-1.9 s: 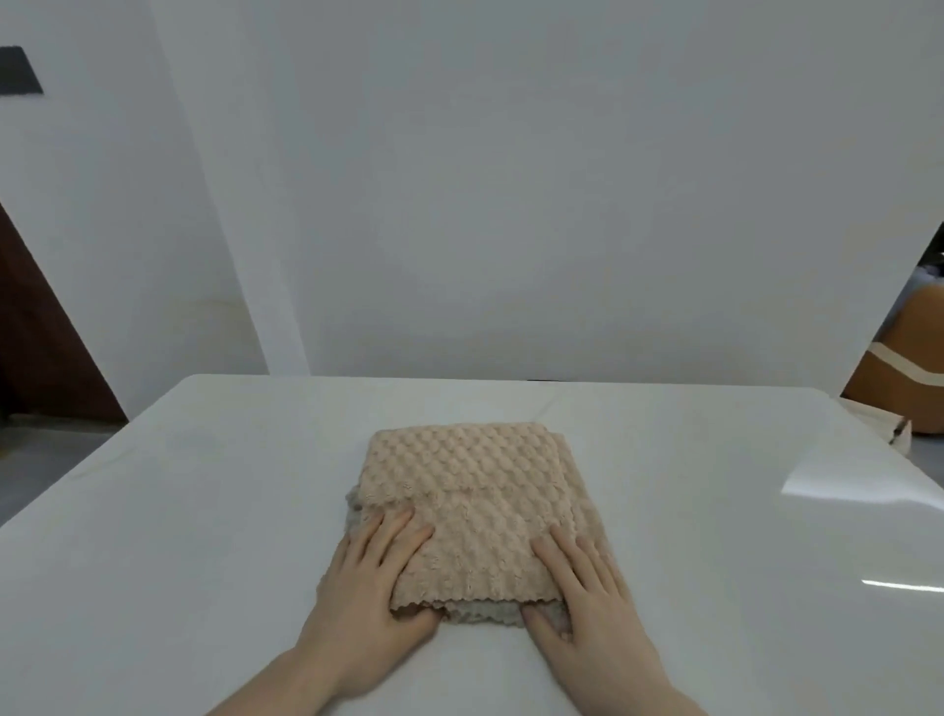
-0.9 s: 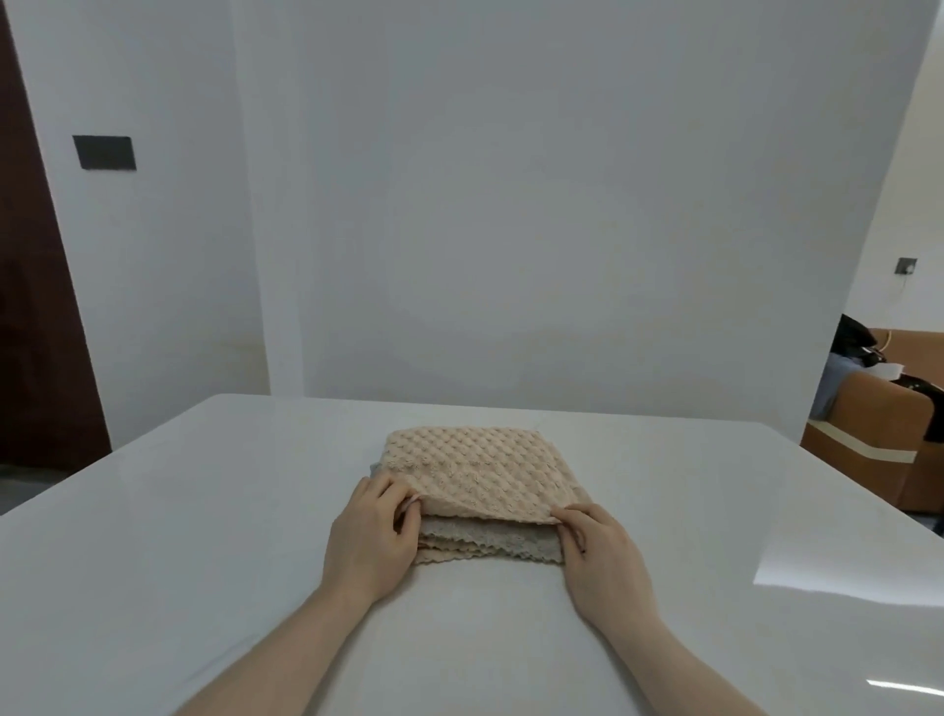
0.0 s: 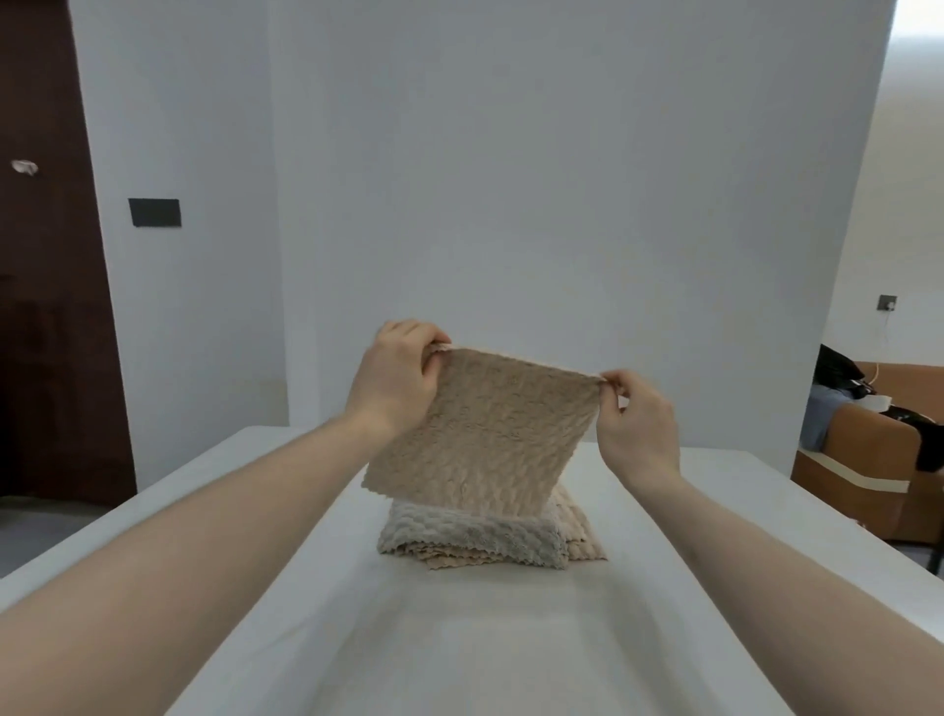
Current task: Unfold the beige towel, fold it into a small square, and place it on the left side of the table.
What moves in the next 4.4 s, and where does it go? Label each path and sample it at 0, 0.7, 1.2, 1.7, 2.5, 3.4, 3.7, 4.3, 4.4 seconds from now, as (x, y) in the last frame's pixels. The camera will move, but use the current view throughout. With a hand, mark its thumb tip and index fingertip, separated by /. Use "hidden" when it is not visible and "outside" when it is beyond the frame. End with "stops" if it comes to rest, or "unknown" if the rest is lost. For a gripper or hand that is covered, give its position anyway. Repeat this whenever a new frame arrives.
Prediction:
beige towel: (490, 433) (554, 556) (529, 607) (521, 620) (520, 631) (519, 667) (531, 667) (571, 660) (563, 662)
left hand: (435, 349)/(444, 346) (465, 376)/(450, 392) (442, 471)/(446, 484) (444, 504)/(437, 515) (436, 520)/(437, 531) (398, 706)/(408, 705) (483, 648)/(486, 633) (565, 666)/(556, 603) (543, 624)/(535, 573)
right hand: (610, 384)/(597, 381) (699, 409)/(685, 403) (636, 488)/(631, 491) (598, 515)/(595, 523) (600, 529)/(593, 533) outside (622, 642)/(616, 643) (612, 630)/(621, 624) (617, 626)/(624, 624)

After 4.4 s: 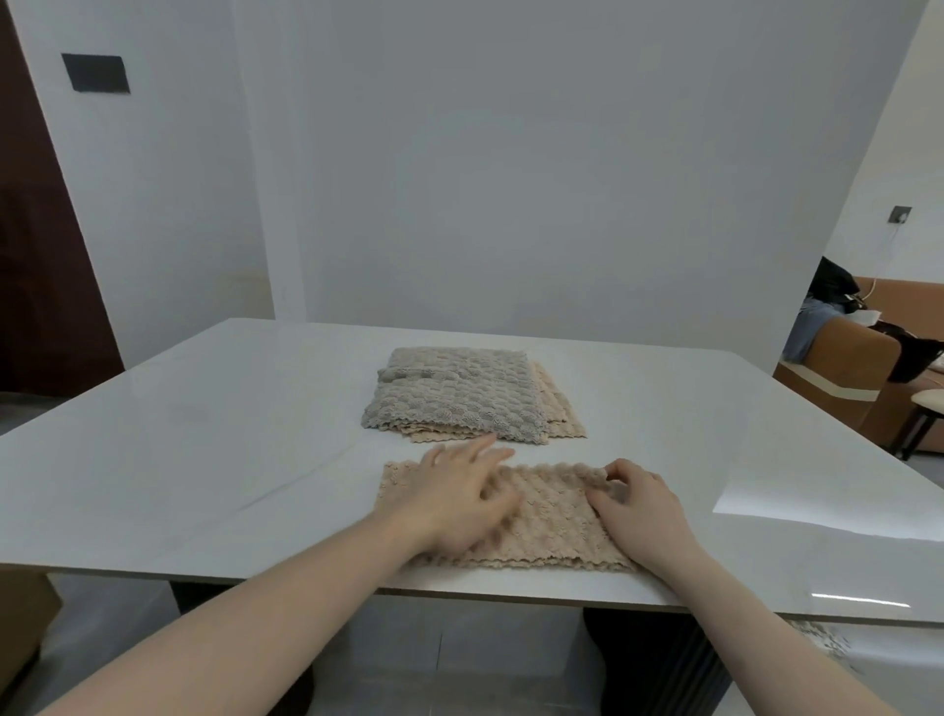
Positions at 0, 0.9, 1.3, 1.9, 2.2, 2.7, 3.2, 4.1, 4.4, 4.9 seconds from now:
beige towel: (537, 517) (523, 494) (481, 502) (451, 501) (444, 498) (446, 492) (473, 496) (469, 477) (469, 465) (462, 469)
left hand: (520, 481)/(515, 441) (424, 450)/(426, 446) (418, 458)/(427, 455) (421, 451)/(422, 458) (424, 463)/(427, 450) (426, 458)/(430, 456) (422, 449)/(422, 465) (415, 445)/(425, 437) (413, 442)/(422, 430) (411, 453)/(431, 455)
right hand: (590, 486)/(597, 486) (590, 423)/(599, 410) (478, 432)/(478, 417) (469, 462)/(457, 453) (462, 509)/(449, 493) (460, 511)/(446, 490) (511, 450)/(519, 438) (513, 454)/(514, 448) (516, 450)/(520, 443) (511, 475)/(502, 479)

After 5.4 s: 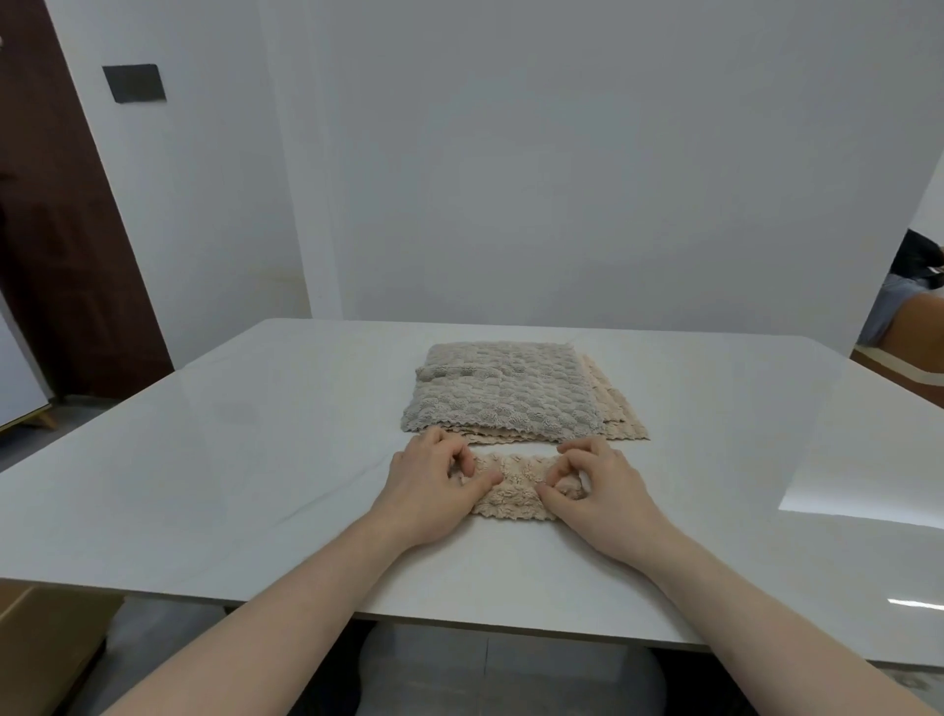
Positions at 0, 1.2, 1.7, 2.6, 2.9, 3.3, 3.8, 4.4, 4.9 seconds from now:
beige towel: (513, 486) (516, 475) (516, 479) (455, 339) (418, 304) (296, 275) (158, 280) (190, 289) (215, 307)
left hand: (502, 472)/(472, 473) (479, 451)/(470, 441) (477, 472)/(477, 436) (388, 369)/(401, 319) (354, 326)/(357, 292) (235, 279)/(245, 251) (115, 281)/(129, 268) (150, 289)/(156, 277) (182, 310)/(198, 304)
right hand: (536, 487)/(551, 482) (551, 465)/(555, 435) (556, 486)/(556, 458) (508, 321)/(512, 313) (474, 286)/(479, 271) (356, 273)/(361, 263) (205, 276)/(213, 262) (220, 290)/(242, 287) (224, 301)/(253, 311)

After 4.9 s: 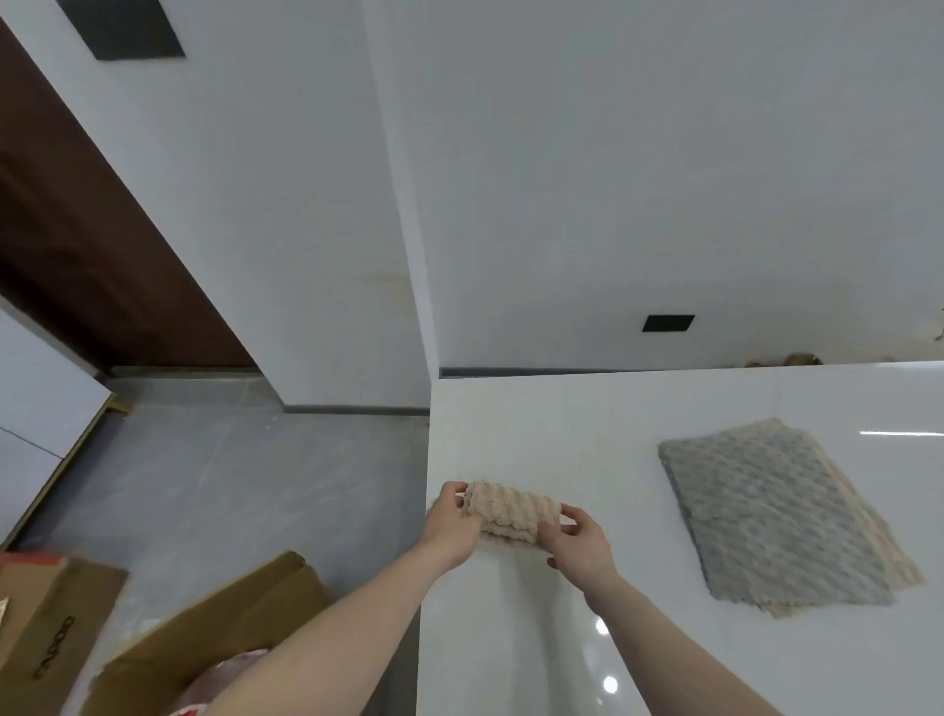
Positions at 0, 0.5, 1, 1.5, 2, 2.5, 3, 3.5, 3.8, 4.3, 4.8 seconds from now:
beige towel: (512, 511) (497, 461) (496, 451) (497, 462) (494, 436) (493, 456) (494, 450) (491, 442) stops
left hand: (476, 517)/(472, 490) (467, 453)/(462, 437) (473, 457)/(473, 423) (479, 449)/(464, 443) (457, 448)/(474, 430) (468, 471)/(479, 449) (477, 484)/(480, 446) (479, 463)/(482, 429) (482, 465)/(488, 431) (510, 594)/(518, 542) outside/(580, 659)
right hand: (543, 525)/(552, 508) (522, 456)/(531, 444) (522, 445)/(526, 421) (509, 461)/(531, 444) (531, 435)/(509, 417) (522, 471)/(511, 453) (531, 474)/(515, 447) (535, 460)/(513, 427) (540, 457)/(522, 423) (608, 583)/(604, 524) outside/(695, 645)

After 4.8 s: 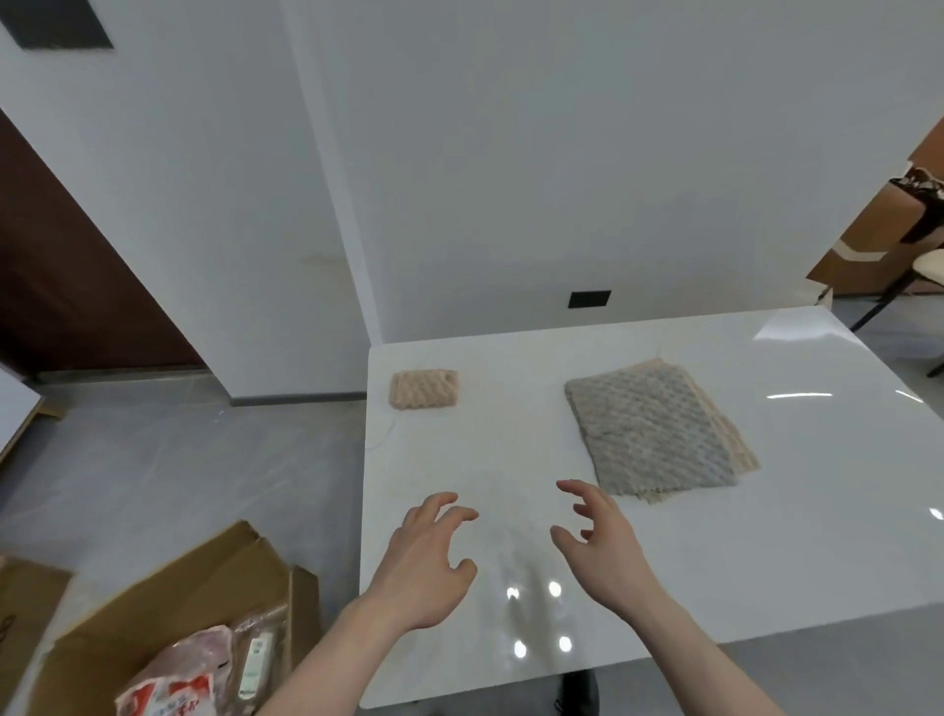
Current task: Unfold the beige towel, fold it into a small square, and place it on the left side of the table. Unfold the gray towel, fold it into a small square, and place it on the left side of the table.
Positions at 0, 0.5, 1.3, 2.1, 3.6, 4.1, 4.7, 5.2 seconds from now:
gray towel: (649, 431) (649, 431) (649, 431) (632, 436) (746, 552) (814, 525) (691, 520) (679, 515)
left hand: (466, 554)/(476, 508) (604, 525)/(594, 482) (705, 540)/(685, 504) (722, 502)/(700, 487) (913, 481)/(915, 481) (821, 500)/(827, 514) (684, 470)/(678, 477) (678, 473)/(677, 478)
right hand: (559, 530)/(557, 484) (697, 510)/(683, 468) (812, 510)/(797, 474) (895, 471)/(870, 446) (879, 519)/(867, 496) (940, 498)/outside (769, 470)/(776, 473) (770, 457)/(770, 462)

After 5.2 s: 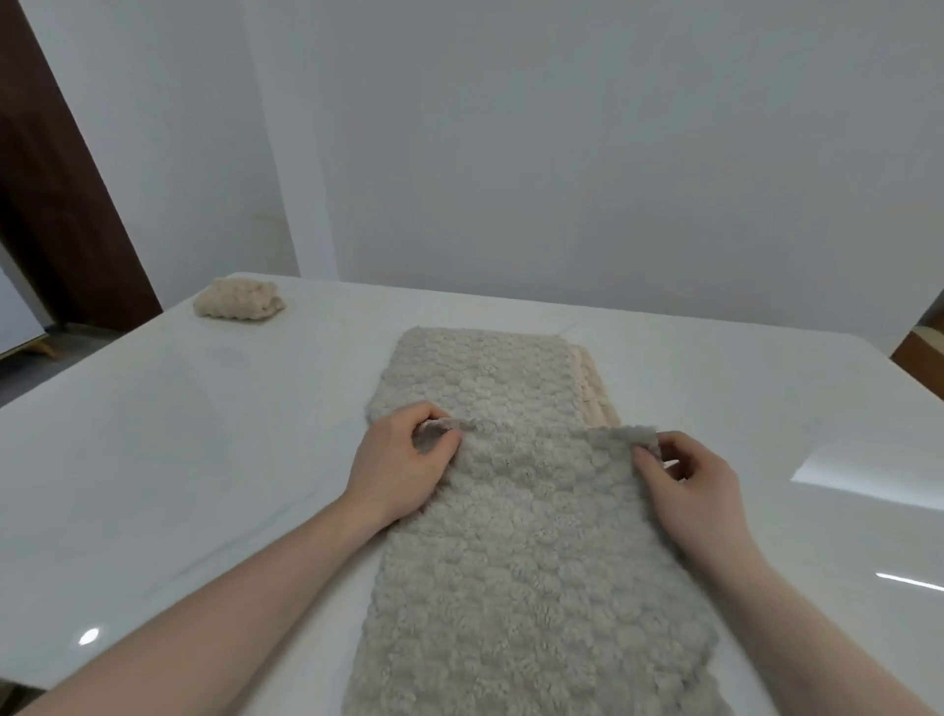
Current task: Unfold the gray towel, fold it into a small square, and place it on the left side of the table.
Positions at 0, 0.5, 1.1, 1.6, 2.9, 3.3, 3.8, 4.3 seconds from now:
gray towel: (534, 576) (535, 575) (554, 690) (569, 696) (538, 626) (549, 611) (542, 600) (490, 613)
left hand: (458, 428)/(452, 436) (425, 419)/(428, 425) (414, 665)/(408, 665) (495, 660)/(488, 624) (474, 574)/(465, 505) (457, 537)/(451, 517) (441, 522)/(429, 522) (419, 514)/(423, 510)
right hand: (639, 447)/(636, 455) (699, 453)/(673, 446) (745, 689)/(731, 700) (698, 646)/(667, 640) (639, 576)/(659, 517) (659, 557)/(668, 555) (652, 537)/(650, 546) (475, 534)/(475, 539)

